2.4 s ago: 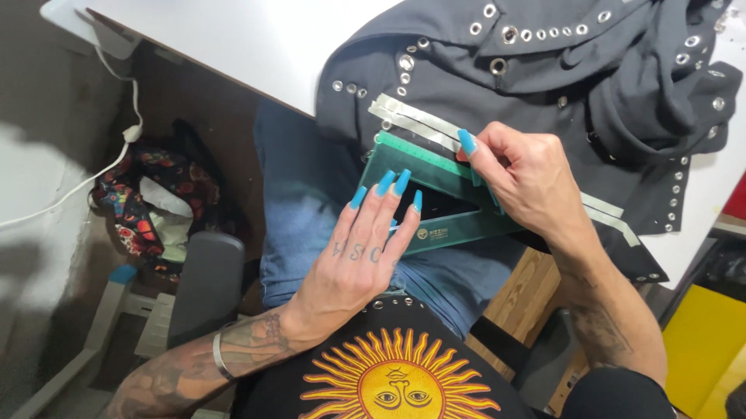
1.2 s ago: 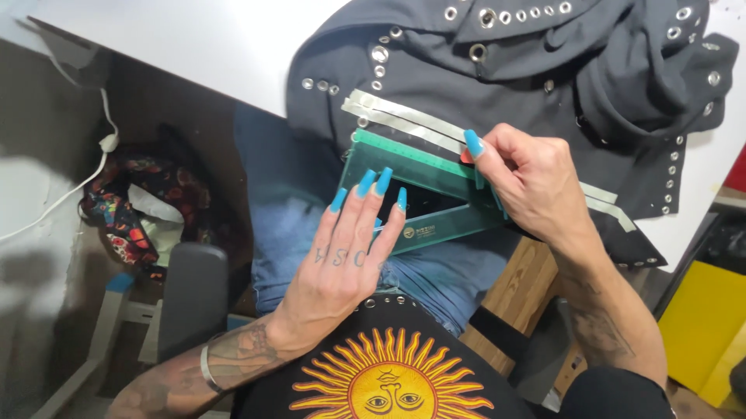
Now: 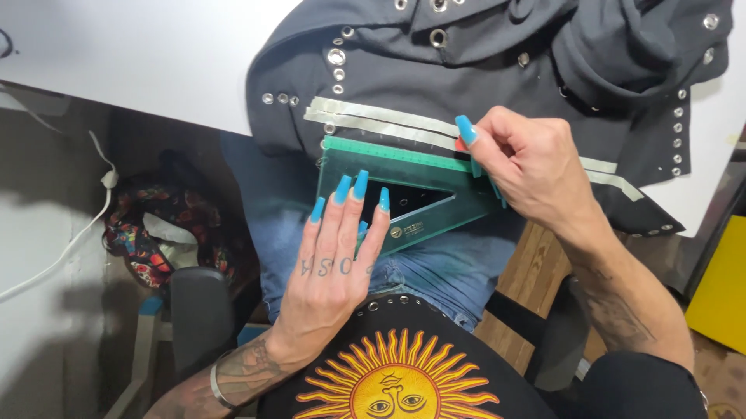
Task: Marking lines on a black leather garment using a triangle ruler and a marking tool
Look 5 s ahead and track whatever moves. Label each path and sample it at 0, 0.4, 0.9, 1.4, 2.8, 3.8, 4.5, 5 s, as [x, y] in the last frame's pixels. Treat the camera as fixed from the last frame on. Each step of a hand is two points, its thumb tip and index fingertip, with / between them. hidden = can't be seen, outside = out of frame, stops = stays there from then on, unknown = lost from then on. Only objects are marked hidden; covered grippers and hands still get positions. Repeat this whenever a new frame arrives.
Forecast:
small red marking chalk: [460, 144] [460, 153] [453, 154] [453, 153] [487, 152] [485, 163] [504, 165] [503, 165]
right hand: [465, 130]/[475, 155] [465, 137]/[473, 164] [457, 140]/[477, 164] [458, 137]/[472, 158] [491, 138]/[495, 163] [490, 147]/[502, 177] [510, 152]/[525, 182] [510, 149]/[523, 174]

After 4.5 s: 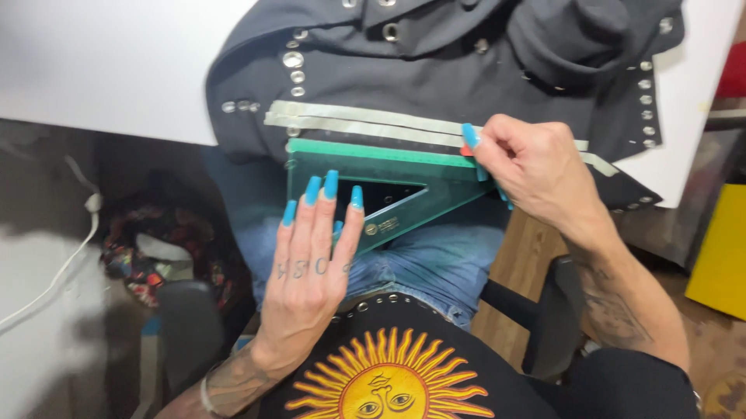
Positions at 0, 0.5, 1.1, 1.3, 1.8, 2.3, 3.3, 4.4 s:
green transparent triangle ruler: [368, 193] [369, 193] [418, 219] [497, 226] [532, 214] [528, 207] [521, 207] [535, 214]
small red marking chalk: [466, 150] [465, 149] [640, 179] outside [703, 180] [671, 168] [657, 163] [515, 149]
left hand: [331, 239]/[356, 206] [330, 236]/[358, 208] [383, 255]/[403, 240] [459, 260]/[483, 242] [511, 243]/[529, 223] [501, 249]/[509, 216] [493, 249]/[502, 215] [496, 255]/[501, 218]
right hand: [470, 136]/[489, 164] [469, 133]/[486, 157] [667, 174]/[631, 181] outside/[734, 219] [735, 169]/[687, 194] [703, 156]/[661, 175] [682, 153]/[647, 173] [521, 138]/[541, 161]

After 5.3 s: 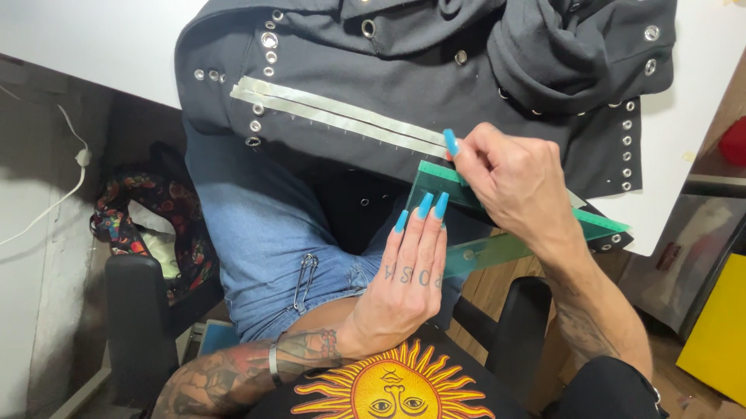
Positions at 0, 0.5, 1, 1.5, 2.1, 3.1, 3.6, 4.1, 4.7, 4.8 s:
small red marking chalk: [450, 156] [473, 166] [466, 168] [487, 153] [488, 173] [502, 171] [498, 176] [514, 170] [515, 181] [512, 181]
right hand: [457, 141]/[478, 166] [478, 150]/[493, 181] [473, 151]/[502, 184] [496, 140]/[507, 174] [494, 156]/[514, 191] [512, 158]/[526, 190] [509, 161]/[529, 195] [524, 154]/[535, 189] [530, 168]/[544, 199] [526, 167]/[542, 200]

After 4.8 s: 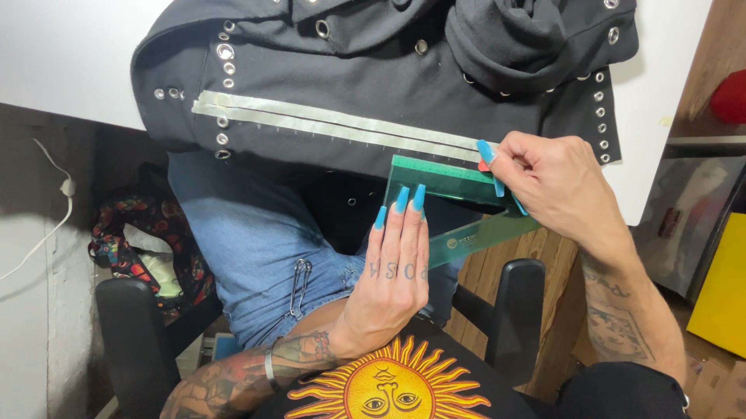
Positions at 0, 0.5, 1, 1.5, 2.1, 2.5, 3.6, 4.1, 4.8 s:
small red marking chalk: [484, 165] [497, 153] [499, 167] [510, 150] [516, 171] [514, 169] [533, 174] [529, 176] [644, 169]
right hand: [495, 150]/[515, 182] [503, 140]/[515, 170] [514, 154]/[534, 186] [517, 140]/[529, 171] [531, 159]/[545, 193] [529, 154]/[544, 185] [545, 161]/[537, 185] [548, 165]/[541, 188] [663, 160]/[637, 172]

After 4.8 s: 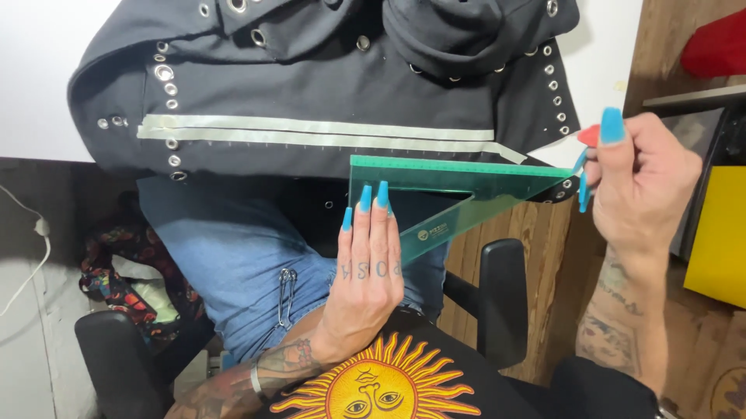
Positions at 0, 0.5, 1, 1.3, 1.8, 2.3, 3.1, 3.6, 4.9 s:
green transparent triangle ruler: [424, 209] [409, 240] [379, 204] [258, 171] [213, 189] [336, 254] [423, 241] [389, 262] [436, 192]
small red marking chalk: [589, 135] [619, 208] [607, 27] outside [341, 24] [510, 212] [539, 290] [507, 299] hidden
left hand: [382, 246]/[391, 213] [332, 280]/[339, 249] [261, 329]/[270, 295] [255, 304]/[247, 280] [180, 268]/[157, 253] [231, 301]/[259, 262] [416, 167]/[486, 163] [515, 120]/[557, 121] [416, 202]/[484, 200]
right hand: [604, 123]/[584, 138] [651, 207]/[604, 206] [615, 27]/[585, 42] outside [341, 2]/[359, 25] [526, 211]/[509, 214] [555, 291]/[530, 298] [525, 301]/[503, 303] [579, 216]/[561, 203]

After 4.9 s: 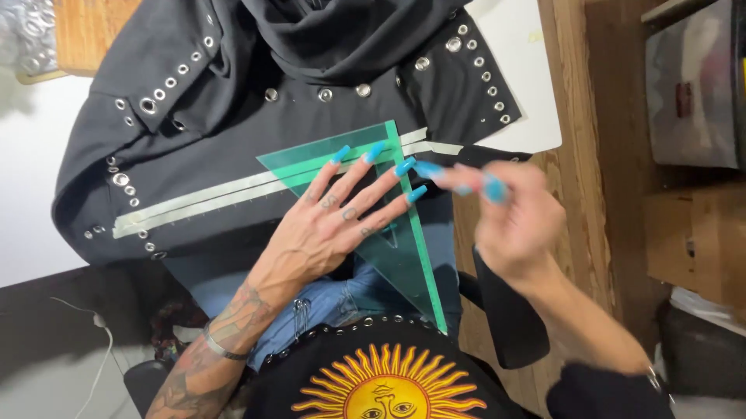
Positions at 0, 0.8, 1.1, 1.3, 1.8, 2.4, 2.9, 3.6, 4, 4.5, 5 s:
green transparent triangle ruler: [366, 204] [373, 201] [375, 196] [377, 197] [382, 197] [375, 200] [368, 203] [361, 210] [354, 211] [357, 207] [361, 210]
small red marking chalk: hidden [449, 150] [458, 132] [461, 128] [466, 124] [419, 122] [408, 135] [421, 120] stops
left hand: [354, 218]/[411, 198] [372, 204]/[401, 178] [379, 198]/[404, 177] [386, 198]/[405, 174] [377, 197]/[405, 174] [368, 201]/[400, 176] [360, 204]/[394, 179] [356, 209]/[389, 185] [346, 210]/[384, 188] [351, 210]/[388, 188] [359, 213]/[388, 186]
right hand: [492, 189]/[483, 179] [462, 149]/[450, 148] [472, 132]/[461, 137] [475, 124]/[464, 129] [479, 121]/[467, 127] [429, 108]/[434, 132] [418, 121]/[441, 137] [426, 105]/[426, 126] stops

